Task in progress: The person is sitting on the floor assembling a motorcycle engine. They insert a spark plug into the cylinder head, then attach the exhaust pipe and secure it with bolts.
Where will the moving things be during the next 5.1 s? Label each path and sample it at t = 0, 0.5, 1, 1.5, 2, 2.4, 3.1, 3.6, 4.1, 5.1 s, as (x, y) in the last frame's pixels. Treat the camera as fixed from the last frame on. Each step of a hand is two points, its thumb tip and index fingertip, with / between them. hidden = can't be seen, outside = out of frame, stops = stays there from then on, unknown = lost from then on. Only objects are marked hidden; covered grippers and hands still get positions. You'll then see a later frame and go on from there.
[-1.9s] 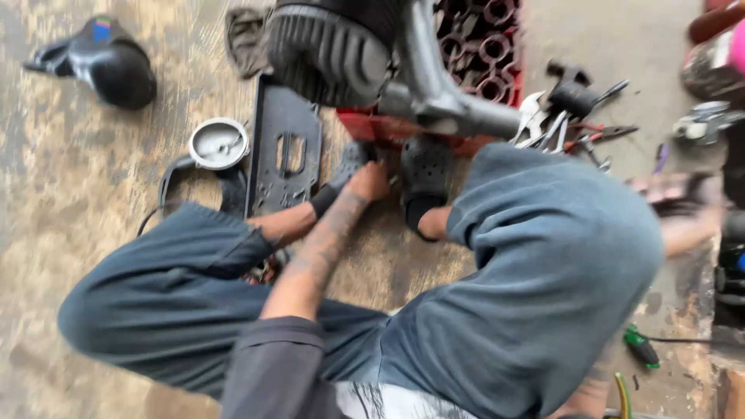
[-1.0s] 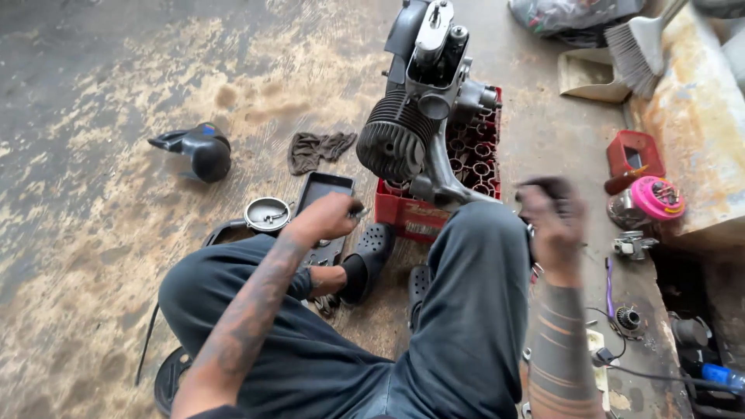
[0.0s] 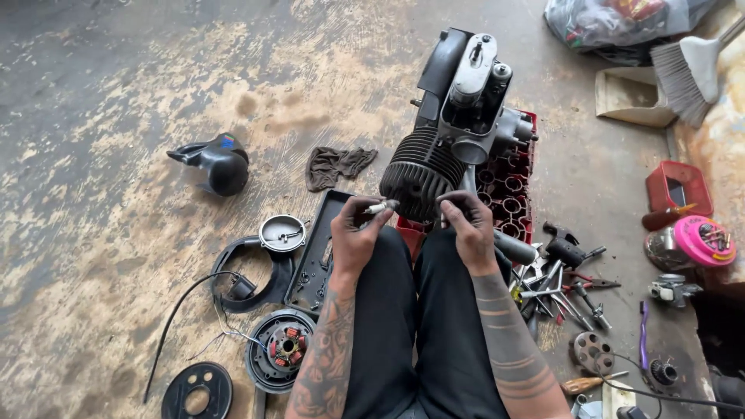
spark plug: (382, 206) (397, 190) (399, 189) (405, 195) (401, 188) (395, 180) (401, 184) stops
small metal bolt: (443, 216) (490, 220) (498, 217) (493, 218) (506, 222) (528, 222) stops
left hand: (396, 211)/(388, 201) (401, 188)/(395, 186) (406, 188)/(398, 181) (413, 193)/(407, 189) (409, 190)/(400, 181) (399, 185)/(389, 180) (404, 187)/(400, 184) (409, 188)/(402, 186) (401, 191)/(411, 185) (409, 189)/(395, 176)
right hand: (444, 201)/(437, 199) (494, 210)/(482, 203) (514, 208)/(500, 199) (508, 210)/(494, 201) (521, 215)/(509, 206) (548, 217)/(537, 207) (542, 214)/(531, 204) stops

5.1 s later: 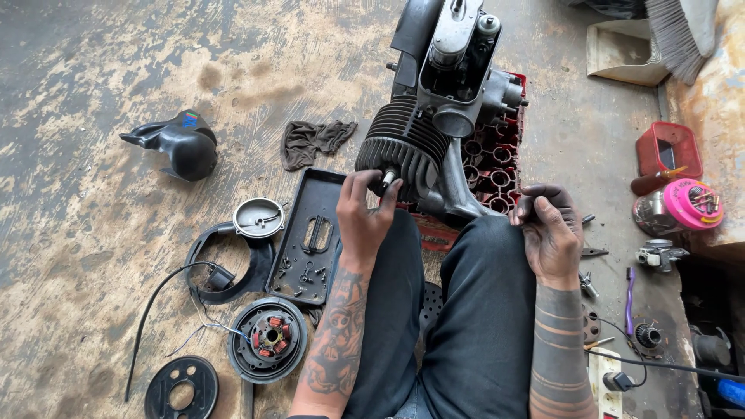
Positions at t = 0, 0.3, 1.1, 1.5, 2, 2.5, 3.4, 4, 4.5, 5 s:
left hand: (396, 179)/(380, 165) (394, 180)/(397, 175) (388, 186)/(395, 174) (390, 183)/(393, 177) (393, 180)/(391, 177) (391, 180)/(385, 176) (391, 180)/(384, 176) (394, 181)/(386, 177) (390, 182)/(392, 171) (390, 183)/(394, 174)

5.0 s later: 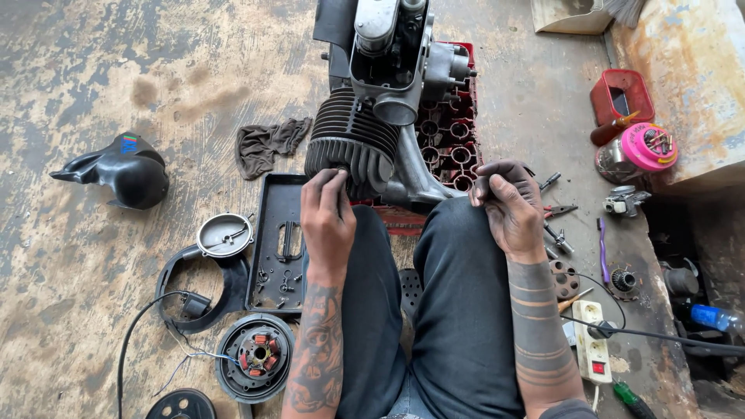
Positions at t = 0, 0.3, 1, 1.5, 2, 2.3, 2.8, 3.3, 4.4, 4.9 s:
left hand: (343, 183)/(345, 173) (342, 182)/(330, 169) (346, 180)/(331, 172) (343, 177)/(335, 181) (344, 177)/(337, 188) (345, 175)/(336, 190) (339, 178)/(334, 184) (345, 174)/(336, 187) (342, 180)/(337, 183) (347, 183)/(331, 166)

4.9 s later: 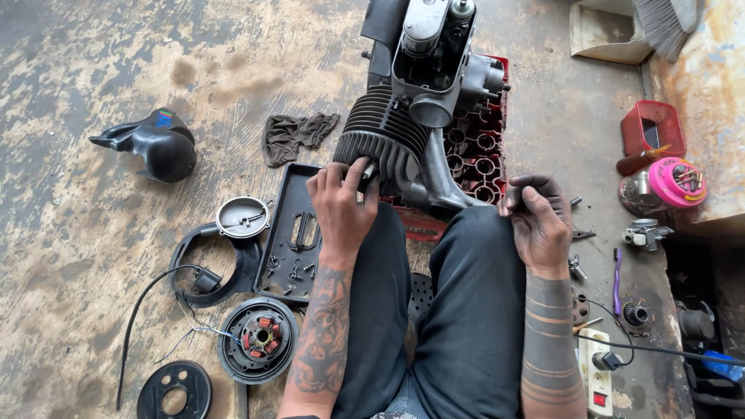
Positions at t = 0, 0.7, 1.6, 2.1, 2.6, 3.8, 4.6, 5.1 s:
spark plug: (369, 171) (369, 172) (371, 172) (369, 172) (368, 173) (368, 173) (368, 172) (355, 177)
left hand: (377, 178)/(366, 159) (376, 172)/(362, 159) (375, 176)/(367, 159) (378, 175)/(365, 162) (376, 172)/(364, 161) (374, 176)/(366, 161) (372, 175)/(369, 159) (367, 190)/(361, 170)

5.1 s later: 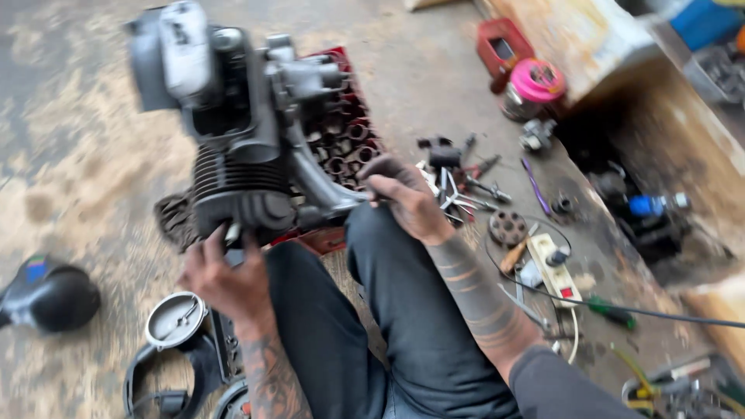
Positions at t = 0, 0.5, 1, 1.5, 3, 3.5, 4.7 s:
small metal bolt: (369, 190) (387, 178) (385, 179) (382, 180) (375, 180) (380, 175) (385, 174)
left hand: (254, 239)/(233, 226) (241, 225)/(231, 209) (243, 220)/(230, 213) (246, 224)/(227, 218) (236, 232)/(215, 218) (236, 228)/(211, 221) (244, 229)/(223, 214)
right hand: (379, 175)/(368, 168) (389, 171)/(376, 168) (390, 170)/(376, 162) (389, 171)/(374, 166) (387, 165)/(374, 163) (392, 162)/(379, 159) (395, 160)/(380, 158)

